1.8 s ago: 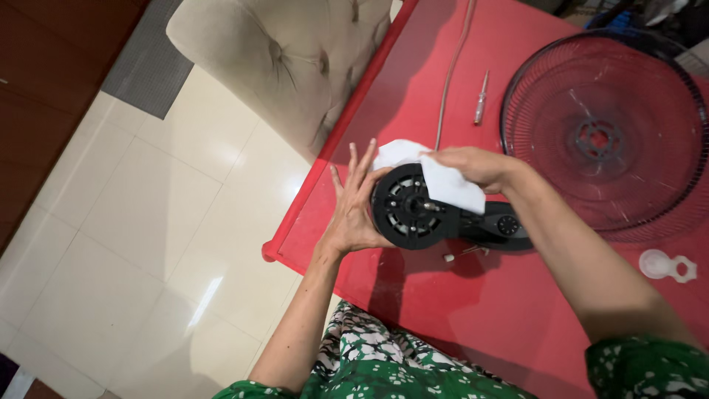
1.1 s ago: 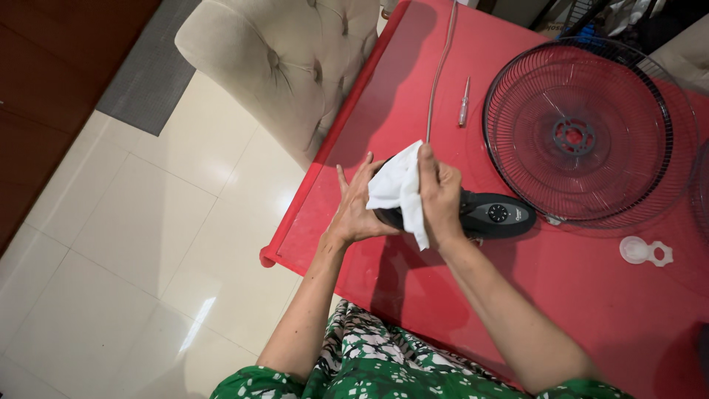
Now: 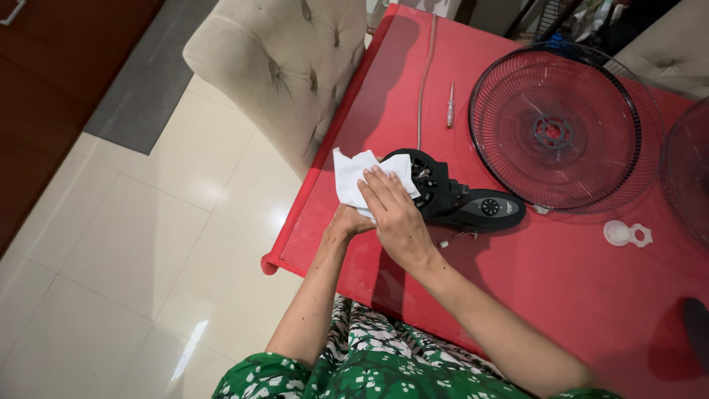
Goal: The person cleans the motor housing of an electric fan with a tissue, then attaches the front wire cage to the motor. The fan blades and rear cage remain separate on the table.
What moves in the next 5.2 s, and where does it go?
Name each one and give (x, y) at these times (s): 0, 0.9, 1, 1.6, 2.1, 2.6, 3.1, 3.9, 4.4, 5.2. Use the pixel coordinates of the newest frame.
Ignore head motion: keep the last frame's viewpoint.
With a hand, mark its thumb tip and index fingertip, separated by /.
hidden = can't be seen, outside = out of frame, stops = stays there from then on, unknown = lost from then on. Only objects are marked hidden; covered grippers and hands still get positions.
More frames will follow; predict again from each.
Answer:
black fan motor with base: (436, 190) (429, 189) (433, 191) (427, 188) (424, 185) (430, 183) (427, 171) (414, 177) (417, 190) (417, 202)
white tissue: (363, 177) (456, 177) (465, 179) (466, 171) (444, 185) (465, 206) (431, 201) (472, 187) (467, 194) (427, 193)
left hand: (392, 218)/(382, 174) (402, 221)/(380, 155) (403, 221)/(380, 156) (399, 222)/(379, 155) (400, 220)/(376, 154) (401, 217)/(379, 151) (401, 199)/(379, 145) (386, 217)/(359, 174) (386, 223)/(362, 164) (377, 227)/(366, 166)
right hand: (379, 207)/(363, 180) (462, 196)/(465, 179) (460, 201)/(469, 182) (478, 197)/(486, 166) (455, 200)/(452, 179) (473, 230)/(472, 208) (438, 223)/(426, 204) (463, 218)/(466, 195) (472, 223)/(468, 202) (442, 208)/(436, 202)

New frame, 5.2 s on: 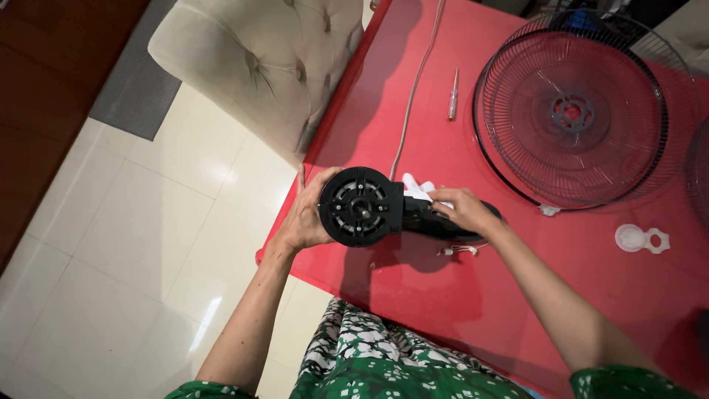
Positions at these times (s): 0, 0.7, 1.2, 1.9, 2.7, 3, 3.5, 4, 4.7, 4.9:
black fan motor with base: (399, 209) (403, 211) (404, 212) (401, 198) (382, 202) (379, 202) (385, 201) (392, 203) (409, 212) (405, 220)
white tissue: (419, 191) (436, 194) (477, 203) (451, 210) (495, 185) (445, 218) (449, 237) (481, 212) (418, 252) (411, 251)
left hand: (356, 237)/(343, 173) (360, 235)/(349, 174) (361, 238)/(350, 174) (370, 234)/(342, 180) (338, 229)/(315, 207) (333, 223)/(321, 208) (337, 222)/(321, 203) (347, 224)/(321, 191) (360, 235)/(351, 172) (349, 229)/(352, 187)
right hand: (434, 207)/(429, 199) (443, 228)/(431, 207) (484, 237)/(485, 216) (429, 244)/(440, 212) (479, 220)/(486, 195) (438, 257)/(435, 229) (457, 276)/(455, 250) (469, 246)/(471, 223) (467, 204)/(416, 227) (437, 185)/(410, 206)

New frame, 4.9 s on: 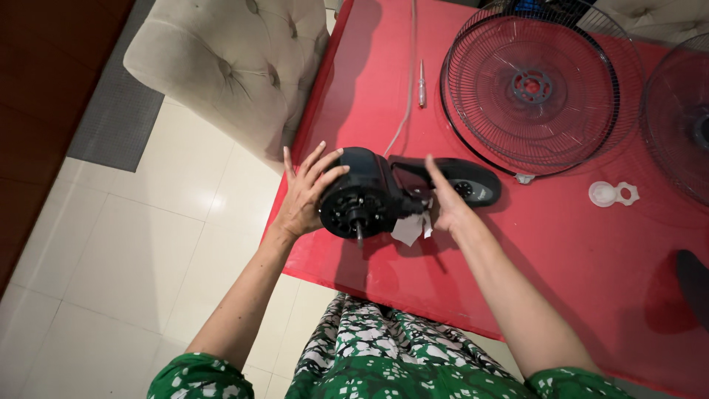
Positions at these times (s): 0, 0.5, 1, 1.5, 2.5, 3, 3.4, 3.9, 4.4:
black fan motor with base: (402, 197) (400, 202) (397, 214) (395, 213) (405, 190) stops
white tissue: (411, 228) (407, 236) (405, 244) (429, 234) (467, 169) (499, 177) (511, 168) (511, 209) (472, 173)
left hand: (349, 210)/(347, 167) (322, 216)/(308, 175) (311, 230)/(322, 191) (334, 219)/(306, 193) (417, 209)/(381, 166) (412, 208)/(378, 164) (413, 209)/(373, 165) stops
right hand: (428, 161)/(405, 186) (403, 182)/(397, 187) (400, 199)/(396, 199) (424, 201)/(435, 206) (476, 175)/(475, 160) (508, 187)/(503, 180) (521, 177)/(521, 166) (527, 212)/(525, 203) (478, 198)/(479, 176)

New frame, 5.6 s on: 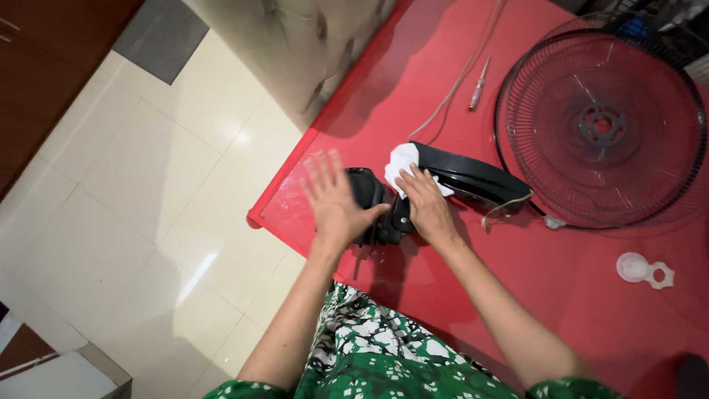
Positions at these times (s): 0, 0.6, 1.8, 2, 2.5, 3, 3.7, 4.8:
black fan motor with base: (403, 213) (422, 198) (413, 204) (411, 208) (417, 190) (414, 183) (409, 184) (405, 216)
white tissue: (403, 167) (351, 179) (386, 167) (370, 146) (350, 165) (331, 181) (335, 171) (403, 186)
left hand: (386, 211)/(329, 155) (377, 228)/(321, 172) (379, 221)/(313, 181) (378, 222)/(313, 183) (379, 222)/(311, 182) (377, 210)/(293, 179) (374, 214)/(295, 173) (368, 206)/(373, 176)
right hand: (412, 192)/(398, 177) (366, 199)/(351, 186) (383, 155)/(397, 171) (367, 141)/(377, 151) (336, 171)/(352, 168) (333, 190)/(327, 179) (336, 178)/(330, 174) (407, 197)/(407, 181)

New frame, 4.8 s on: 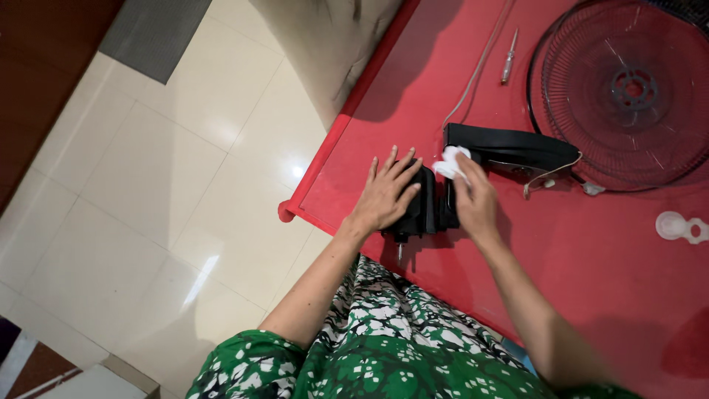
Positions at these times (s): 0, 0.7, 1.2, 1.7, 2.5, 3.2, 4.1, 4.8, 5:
black fan motor with base: (450, 194) (462, 183) (464, 191) (470, 170) (470, 190) (466, 190) (486, 132) (503, 96) (512, 98)
white tissue: (451, 163) (462, 224) (516, 162) (488, 204) (457, 242) (479, 264) (518, 166) (552, 115) (607, 89)
left hand: (415, 187)/(417, 156) (418, 189)/(416, 156) (454, 212)/(435, 156) (457, 203)/(439, 161) (452, 197)/(442, 160) (414, 245)/(392, 173) (460, 148)/(407, 104) (469, 128)/(442, 44) (467, 133)/(455, 49)
right hand: (457, 173)/(453, 157) (437, 247)/(433, 213) (489, 168)/(488, 153) (463, 225)/(458, 207) (447, 235)/(444, 229) (446, 234)/(476, 192) (509, 118)/(504, 112) (520, 92)/(513, 100) (578, 49)/(556, 72)

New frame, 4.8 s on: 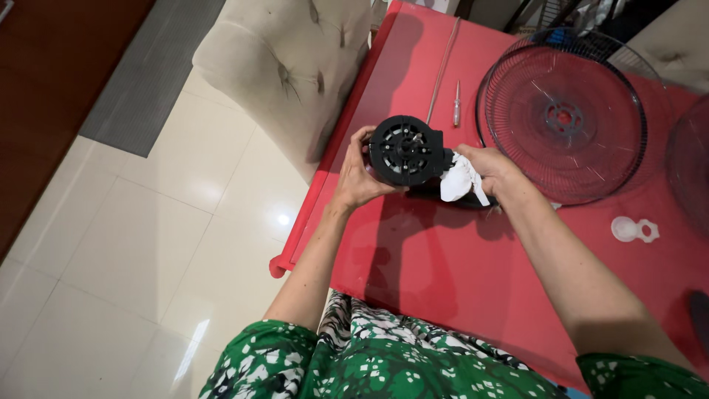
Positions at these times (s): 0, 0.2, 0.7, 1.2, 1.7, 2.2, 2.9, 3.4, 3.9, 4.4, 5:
black fan motor with base: (435, 158) (435, 163) (417, 167) (431, 159) (427, 161) (434, 166) (416, 158) (422, 163) (430, 171) stops
white tissue: (460, 180) (484, 162) (420, 130) (363, 150) (487, 203) (505, 268) stops
left hand: (405, 191)/(371, 126) (405, 195)/(381, 129) (400, 194)/(378, 132) (394, 184)/(380, 140) (398, 198)/(375, 132) (394, 195)/(383, 126) (380, 184)/(375, 111) (371, 176)/(351, 104) (401, 115)/(397, 99) (419, 95)/(424, 89) (385, 131)/(395, 145)
right hand: (454, 151)/(450, 157) (487, 116)/(476, 134) (437, 161)/(432, 136) (375, 181)/(358, 155) (512, 205)/(497, 193) (513, 221)/(521, 207) (445, 213)/(464, 162) (447, 225)/(469, 177) (423, 249)/(466, 221) (403, 260)/(444, 222) (400, 259)/(443, 222)

